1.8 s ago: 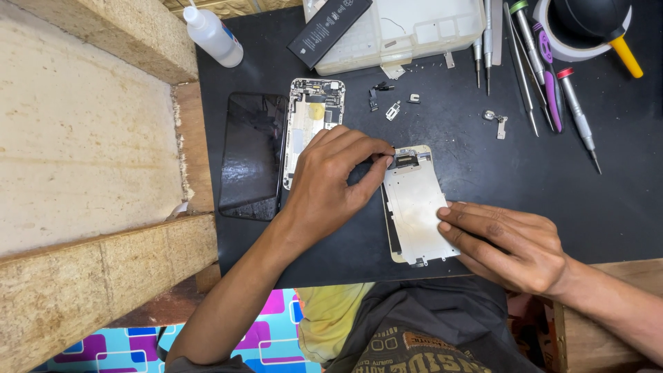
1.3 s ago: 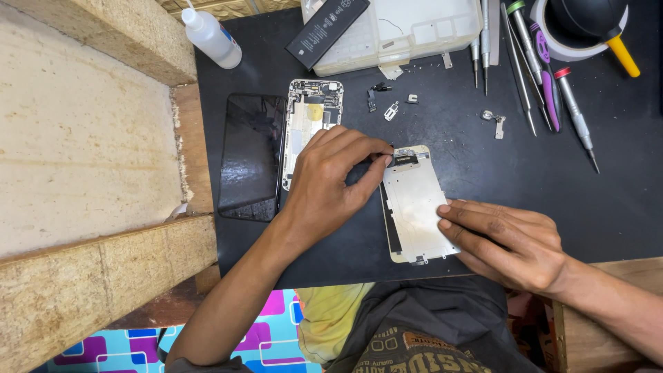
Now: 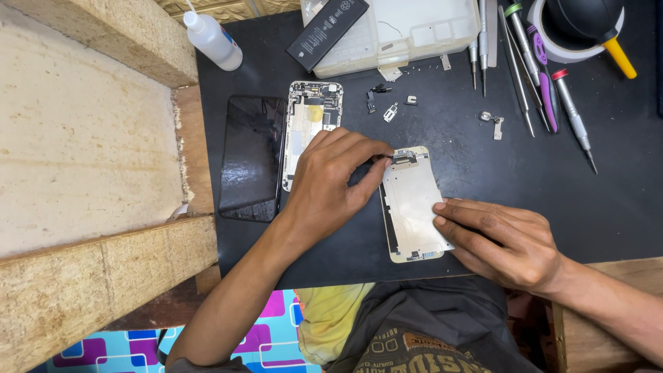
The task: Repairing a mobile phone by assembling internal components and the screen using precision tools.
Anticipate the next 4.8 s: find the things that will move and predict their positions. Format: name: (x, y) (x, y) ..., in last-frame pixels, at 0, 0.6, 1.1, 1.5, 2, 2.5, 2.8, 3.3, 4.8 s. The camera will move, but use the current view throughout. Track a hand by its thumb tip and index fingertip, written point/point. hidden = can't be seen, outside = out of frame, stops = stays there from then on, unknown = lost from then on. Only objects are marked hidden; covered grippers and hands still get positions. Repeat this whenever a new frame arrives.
right hand: (446, 236)/(441, 225) (437, 243)/(433, 225) (435, 244)/(434, 227) (435, 245)/(434, 229) (436, 244)/(436, 228) (437, 239)/(434, 231) (434, 236)/(432, 231) (430, 260)/(421, 241) (439, 265)/(420, 257)

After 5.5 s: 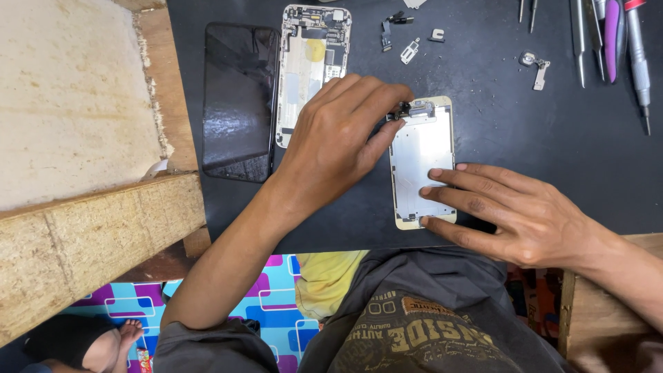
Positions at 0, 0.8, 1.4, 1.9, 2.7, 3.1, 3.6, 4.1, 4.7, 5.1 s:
silver screwdriver with red cap: (640, 63) (640, 63) (640, 63) (640, 63) outside (614, 56) (605, 44) (608, 42) (616, 39) (596, 105)
left hand: (397, 121)/(406, 97) (395, 122)/(407, 99) (404, 142)/(424, 113) (422, 172)/(417, 144) (436, 179)/(422, 141) (438, 202)/(422, 145) (443, 200)/(421, 145) (442, 200)/(421, 144) (444, 200)/(422, 145) (439, 203)/(436, 156)
right hand: (447, 227)/(430, 221) (437, 229)/(422, 214) (444, 223)/(420, 210) (449, 224)/(434, 207) outside (568, 91)/(605, 48) (560, 81)/outside (570, 69)/outside (579, 65)/outside (588, 110)/(655, 70)

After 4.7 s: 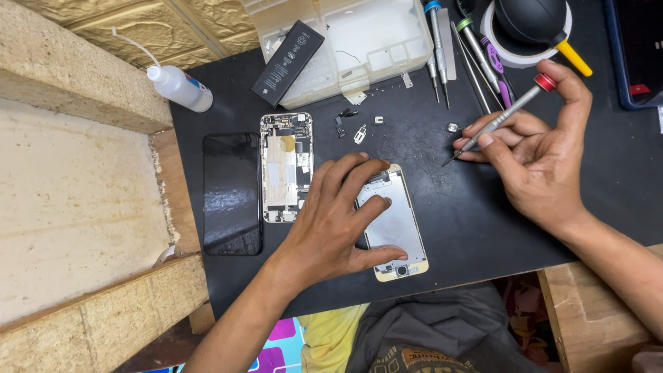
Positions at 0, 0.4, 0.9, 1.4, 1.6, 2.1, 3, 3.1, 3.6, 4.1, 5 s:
silver screwdriver with red cap: (498, 120) (505, 165) (475, 228) (481, 242) (482, 244) (481, 245) (480, 247) (480, 247) (479, 247) stops
left hand: (407, 255)/(379, 212) (405, 258)/(394, 219) (400, 261)/(412, 253) (408, 265)/(412, 253) (409, 266)/(414, 253) (408, 268)/(413, 255) (408, 266)/(412, 254) (409, 266)/(413, 253) (407, 266)/(411, 253) stops
right hand: (486, 137)/(542, 68) (505, 167)/(537, 136) (491, 236)/(484, 227) (488, 255)/(476, 247) (488, 256)/(476, 249) (489, 257)/(475, 250) (482, 258)/(473, 250) (481, 258)/(472, 250) (476, 255)/(472, 246) (474, 258)/(469, 245) (473, 252)/(480, 240)

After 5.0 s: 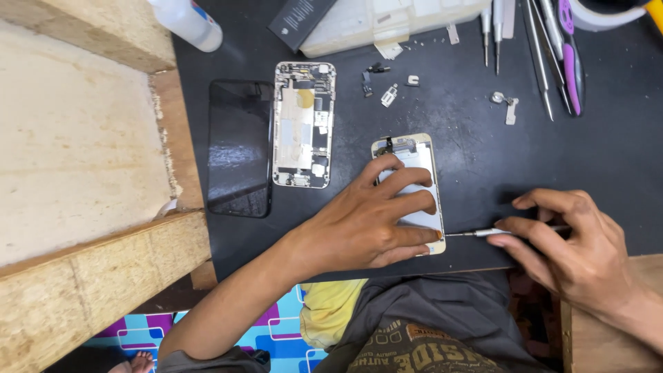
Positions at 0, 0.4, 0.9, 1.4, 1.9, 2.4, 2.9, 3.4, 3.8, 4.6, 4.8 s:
silver screwdriver with red cap: (503, 231) (505, 231) (505, 232) (509, 229) (529, 143) (528, 139) (526, 143) (525, 144) (531, 149) (508, 203) (507, 203)
left hand: (425, 246)/(435, 236) (423, 248)/(433, 235) (423, 249)/(433, 235) (424, 249)/(433, 233) (427, 246)/(435, 232) (429, 245)/(435, 232) (428, 248)/(435, 232) (428, 247)/(435, 232) (430, 247)/(436, 232) (434, 246)/(441, 214) (434, 246)/(440, 214)
right hand: (499, 235)/(510, 223) (492, 233)/(508, 221) (490, 236)/(507, 222) (493, 237)/(506, 220) (525, 141)/(524, 135) (523, 136)/(523, 133) (524, 138)/(524, 135) (525, 139)/(525, 136) (527, 141)/(528, 138) (501, 209)/(494, 200) (500, 208)/(492, 200)

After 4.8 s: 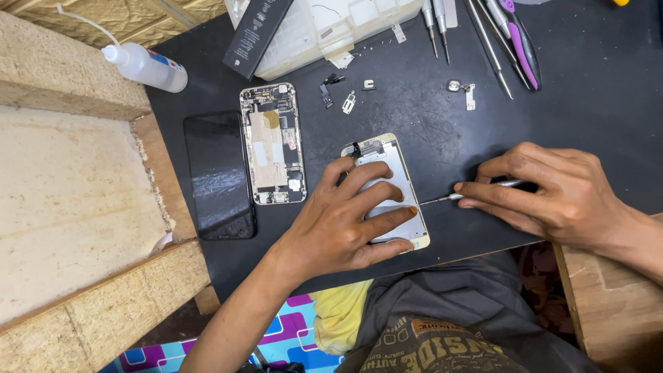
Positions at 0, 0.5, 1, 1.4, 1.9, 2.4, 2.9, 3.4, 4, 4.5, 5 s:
right hand: (474, 197)/(464, 190) (473, 200)/(465, 191) (483, 177)/(481, 174) (483, 179)/(480, 175) (482, 186)/(479, 179) (475, 202)/(472, 195) (473, 204)/(468, 197) (471, 202)/(466, 195) (472, 204)/(465, 194) (469, 203)/(467, 192) (466, 202)/(476, 189)

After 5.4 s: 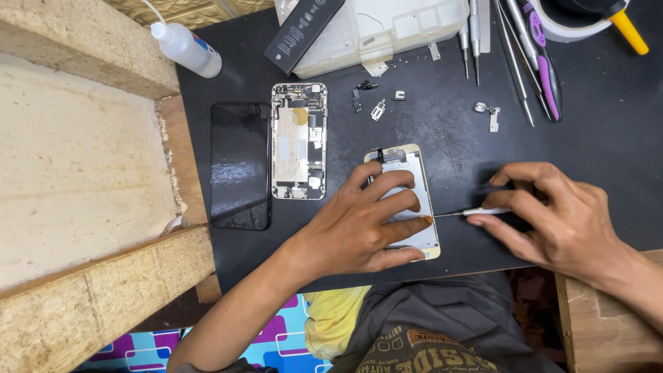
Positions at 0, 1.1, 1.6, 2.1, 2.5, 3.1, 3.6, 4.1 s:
silver screwdriver with red cap: (493, 210) (511, 184) (509, 140) (512, 140) (515, 141) (515, 145) (490, 186) (487, 186)
left hand: (421, 252)/(423, 223) (420, 254)/(423, 222) (421, 253)/(425, 222) (421, 252)/(424, 221) (422, 252)/(424, 223) (423, 254)/(425, 222) (431, 247)/(420, 197) (430, 243)/(422, 196)
right hand: (480, 216)/(493, 199) (500, 191)/(504, 182) (510, 145)/(504, 133) (512, 148)/(506, 135) (515, 147)/(510, 133) (517, 150)/(512, 136) (492, 194)/(484, 184) (488, 194)/(482, 183)

